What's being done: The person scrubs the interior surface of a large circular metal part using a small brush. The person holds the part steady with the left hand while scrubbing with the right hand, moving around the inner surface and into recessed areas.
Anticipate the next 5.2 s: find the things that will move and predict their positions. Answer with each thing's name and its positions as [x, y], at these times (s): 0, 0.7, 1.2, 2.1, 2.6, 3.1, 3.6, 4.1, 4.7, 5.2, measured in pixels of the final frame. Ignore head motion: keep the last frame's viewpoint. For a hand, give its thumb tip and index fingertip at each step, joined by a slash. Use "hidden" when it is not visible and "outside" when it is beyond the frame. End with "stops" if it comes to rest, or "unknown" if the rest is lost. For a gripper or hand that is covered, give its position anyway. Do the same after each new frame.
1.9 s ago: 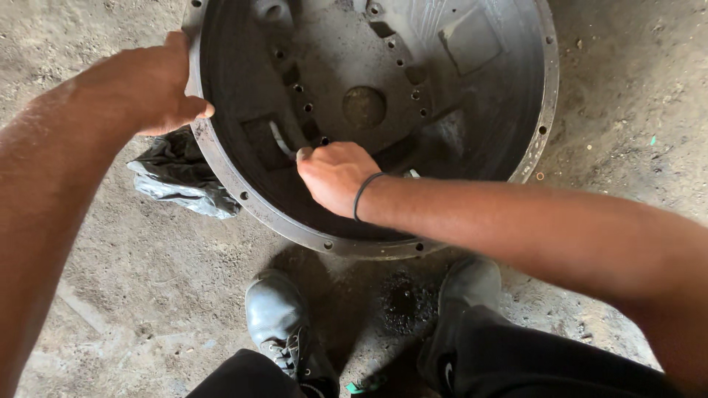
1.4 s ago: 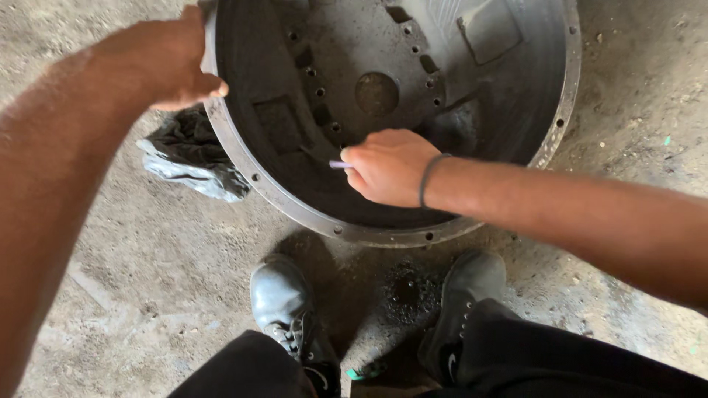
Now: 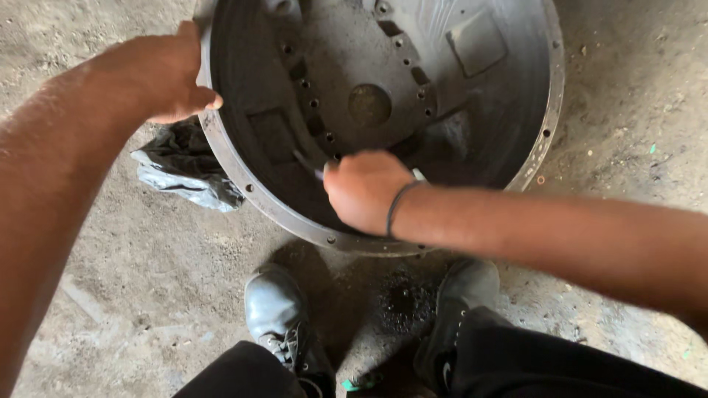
small purple-handled brush with a flat silver blade: [315, 171] [314, 130] [310, 120] [311, 167] [321, 134] [353, 172] [333, 141] [321, 113] [323, 84] [318, 66]
large circular metal housing: [379, 75] [382, 73] [382, 73] [383, 71] [381, 77] [385, 82] [383, 78] [387, 81] [388, 81] [394, 85]
left hand: [212, 106]/[178, 32] [216, 101]/[181, 34] [215, 101]/[178, 31] [218, 102]/[181, 30] [215, 102]/[183, 36] [219, 104]/[186, 38] [217, 108]/[188, 43] stops
right hand: [336, 189]/[345, 187] [344, 146]/[342, 132] [332, 142]/[339, 132] [334, 181]/[349, 180] [338, 158]/[347, 158] [363, 183]/[375, 186] [333, 146]/[352, 153] [319, 117]/[344, 118] [325, 79]/[343, 78] [322, 74]/[339, 74]

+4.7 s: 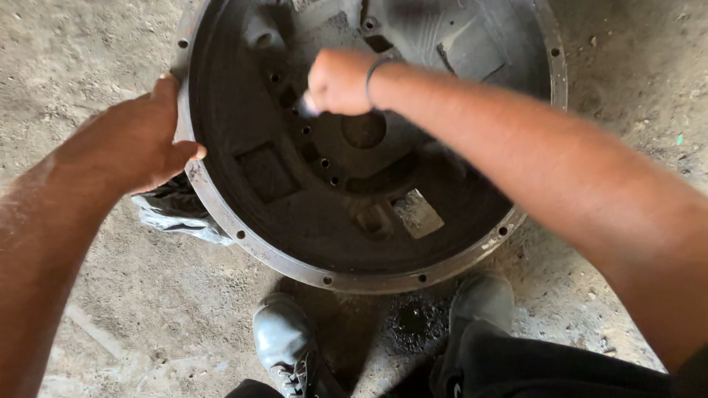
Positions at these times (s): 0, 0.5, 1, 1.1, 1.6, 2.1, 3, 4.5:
small purple-handled brush with a flat silver blade: [306, 108] [300, 91] [307, 137] [302, 127] [380, 82] [369, 74] [371, 59] [355, 63]
right hand: [308, 104]/[327, 100] [305, 99]/[323, 96] [304, 125]/[320, 125] [294, 109]/[309, 111] [399, 78]/[399, 79] [390, 75]/[396, 76] [389, 68]/[392, 62] [374, 75]/[381, 73]

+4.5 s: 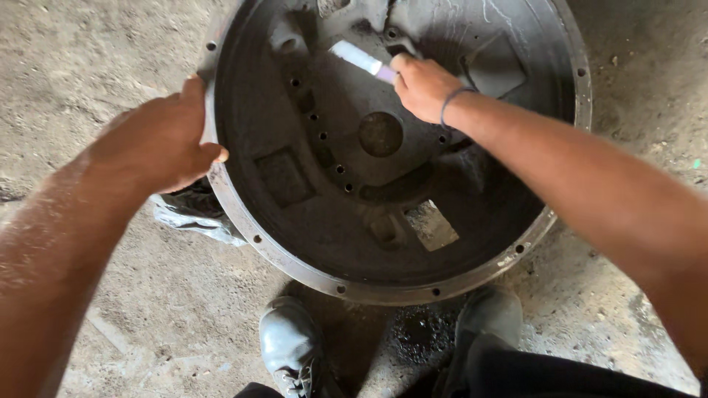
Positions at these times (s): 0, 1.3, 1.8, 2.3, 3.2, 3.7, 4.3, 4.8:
small purple-handled brush with a flat silver blade: [374, 66] [385, 59] [347, 83] [410, 1] [390, 38] outside [402, 31] outside
right hand: [393, 79]/[399, 77] [390, 90]/[393, 90] [361, 88]/[366, 85] [420, 1]/[436, 8] [403, 45]/[416, 48] [434, 8]/[443, 14] [415, 35]/[433, 40] [397, 11]/[399, 15]

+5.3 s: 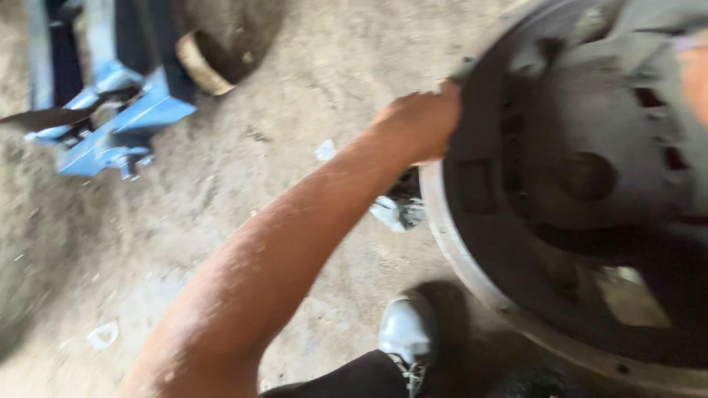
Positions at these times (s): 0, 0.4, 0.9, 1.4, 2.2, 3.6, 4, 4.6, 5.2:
small purple-handled brush with a flat silver blade: [684, 43] hidden hidden hidden [673, 60] [645, 50] [672, 46] outside [672, 37]
large circular metal housing: [653, 160] [591, 158] [580, 156] [577, 157] [583, 172] [574, 168] [583, 172] [581, 172] [576, 173]
left hand: [436, 144]/[440, 87] [414, 132]/[415, 92] [417, 129]/[416, 91] [413, 129]/[412, 92] [400, 149]/[402, 81] [395, 148]/[397, 84] [398, 152]/[397, 90] [400, 151]/[398, 88] [396, 155]/[394, 90]
right hand: [527, 63]/[533, 61] [545, 63]/[555, 63] [543, 69]/[558, 71] [522, 73]/[541, 74] [689, 65]/[698, 70] [655, 71]/[676, 77] unknown

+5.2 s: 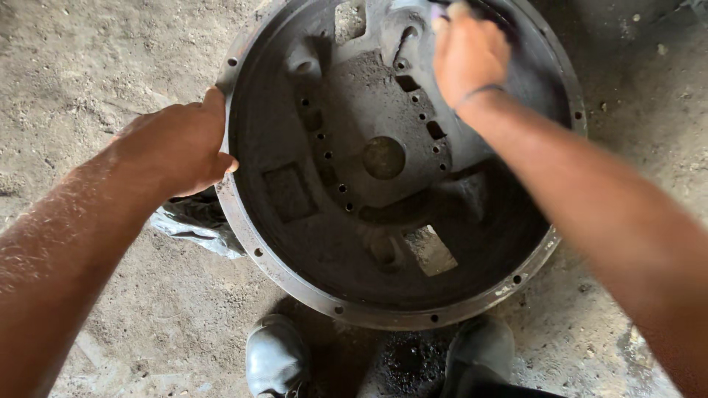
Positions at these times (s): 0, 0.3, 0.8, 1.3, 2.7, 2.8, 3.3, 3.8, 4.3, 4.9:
small purple-handled brush with a flat silver blade: [437, 11] [472, 16] [467, 13] [466, 13] [386, 18] [396, 11] [381, 19] [416, 9] [422, 12] [372, 32]
left hand: [232, 169]/[205, 97] [231, 169]/[203, 102] [234, 166]/[209, 104] [233, 167]/[209, 105] [237, 166]/[211, 101] [238, 164]/[212, 95] [237, 168]/[210, 98] [239, 168]/[212, 102] [241, 167]/[215, 104] [242, 166]/[218, 105]
right hand: [442, 19]/[456, 24] [472, 26]/[478, 22] [466, 21]/[472, 18] [466, 21]/[471, 18] [395, 26]/[402, 18] [406, 21]/[411, 14] [390, 27]/[399, 24] [430, 22]/[434, 17] [440, 17]/[443, 11] [376, 39]/[379, 26]

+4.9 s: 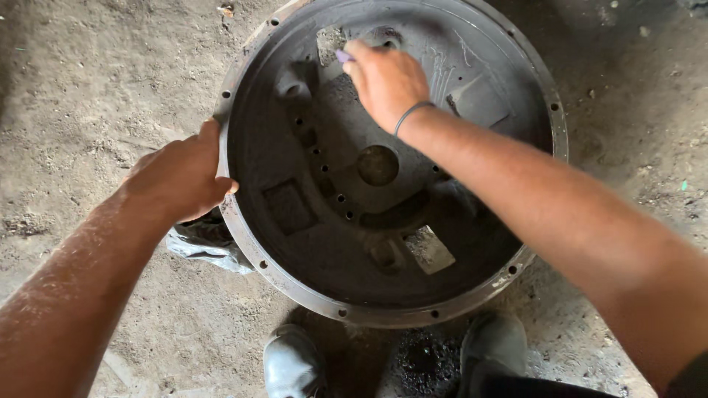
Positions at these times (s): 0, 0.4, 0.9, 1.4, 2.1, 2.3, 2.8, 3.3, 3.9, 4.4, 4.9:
small purple-handled brush with a flat silver blade: [342, 55] [348, 95] [364, 64] [382, 38] [379, 53] [382, 38] [330, 69] [340, 105] [403, 132] [422, 138] [451, 166]
large circular metal housing: [393, 154] [397, 152] [394, 154] [400, 151] [394, 152] [396, 153] [391, 156] [391, 156] [377, 148] [367, 145] [375, 139]
left hand: [233, 189]/[208, 136] [234, 189]/[208, 132] [233, 190]/[206, 129] [236, 190]/[208, 130] [235, 189]/[207, 129] [235, 189]/[207, 134] [231, 190]/[204, 132] [233, 187]/[210, 131] [204, 168]/[185, 118] [212, 158]/[202, 130] [233, 140]/[202, 109]
right hand: [347, 61]/[348, 50] [354, 99]/[360, 98] [371, 67]/[379, 69] [384, 41]/[394, 42] [390, 54]/[397, 56] [394, 48]/[402, 49] [342, 78]/[355, 82] [351, 110]/[363, 115] [423, 143]/[445, 143] [441, 146]/[464, 142] [471, 169]/[467, 159]

